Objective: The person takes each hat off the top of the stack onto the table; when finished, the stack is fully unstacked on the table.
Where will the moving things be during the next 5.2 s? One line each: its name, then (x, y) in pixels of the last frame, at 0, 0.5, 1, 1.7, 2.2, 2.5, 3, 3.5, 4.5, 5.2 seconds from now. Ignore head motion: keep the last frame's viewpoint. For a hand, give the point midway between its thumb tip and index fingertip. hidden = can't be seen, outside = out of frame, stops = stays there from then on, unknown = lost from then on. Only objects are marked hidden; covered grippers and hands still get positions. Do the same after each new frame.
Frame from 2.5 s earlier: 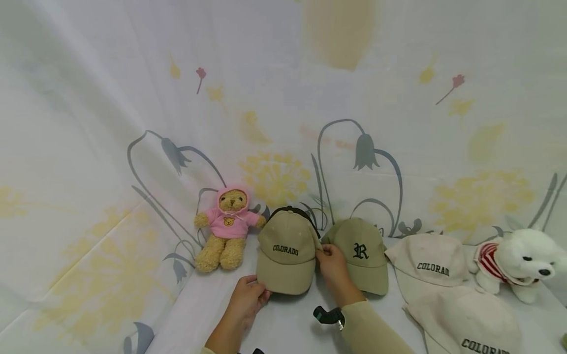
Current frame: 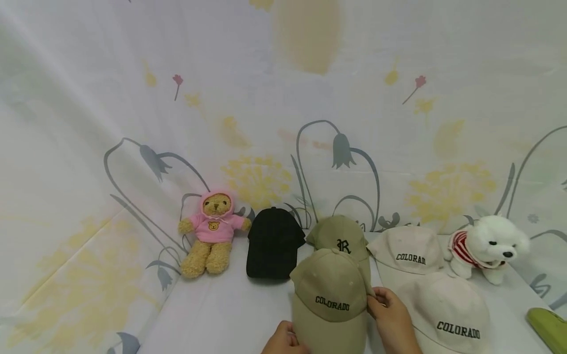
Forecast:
khaki COLORADO cap: (330, 303) (345, 308) (349, 309) (350, 307) (346, 306) (349, 286) stops
right hand: (368, 291) (381, 301) (385, 303) (388, 301) (385, 302) (387, 296) (370, 269) (332, 241) (302, 227) (305, 231)

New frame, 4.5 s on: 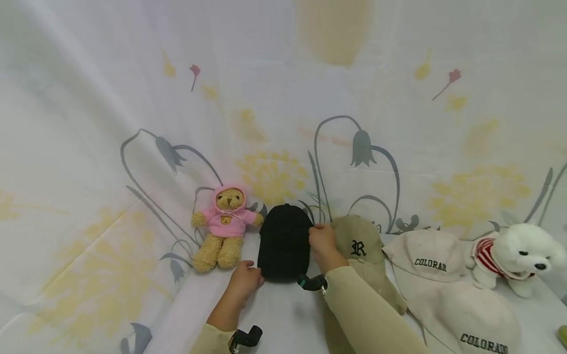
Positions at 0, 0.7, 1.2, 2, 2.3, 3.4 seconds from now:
plain black cap: (285, 243) (285, 242) (285, 242) (285, 244) (284, 243) (281, 261)
left hand: (259, 265) (261, 267) (262, 267) (265, 269) (263, 270) (255, 295)
right hand: (316, 226) (318, 230) (316, 233) (317, 235) (317, 233) (317, 252)

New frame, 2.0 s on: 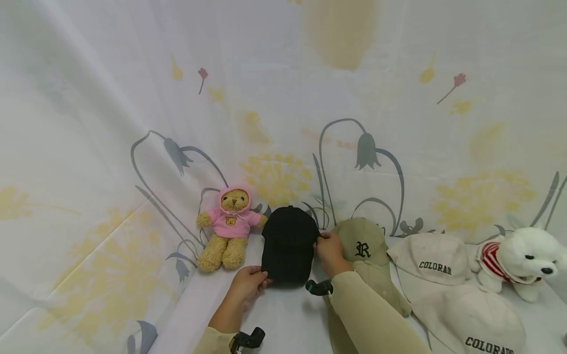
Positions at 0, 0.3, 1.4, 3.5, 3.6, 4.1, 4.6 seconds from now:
plain black cap: (289, 245) (288, 244) (285, 262) (282, 309) stops
left hand: (269, 270) (267, 271) (259, 296) unknown
right hand: (321, 236) (321, 234) (321, 254) (322, 292) (323, 290) (331, 241) (318, 232)

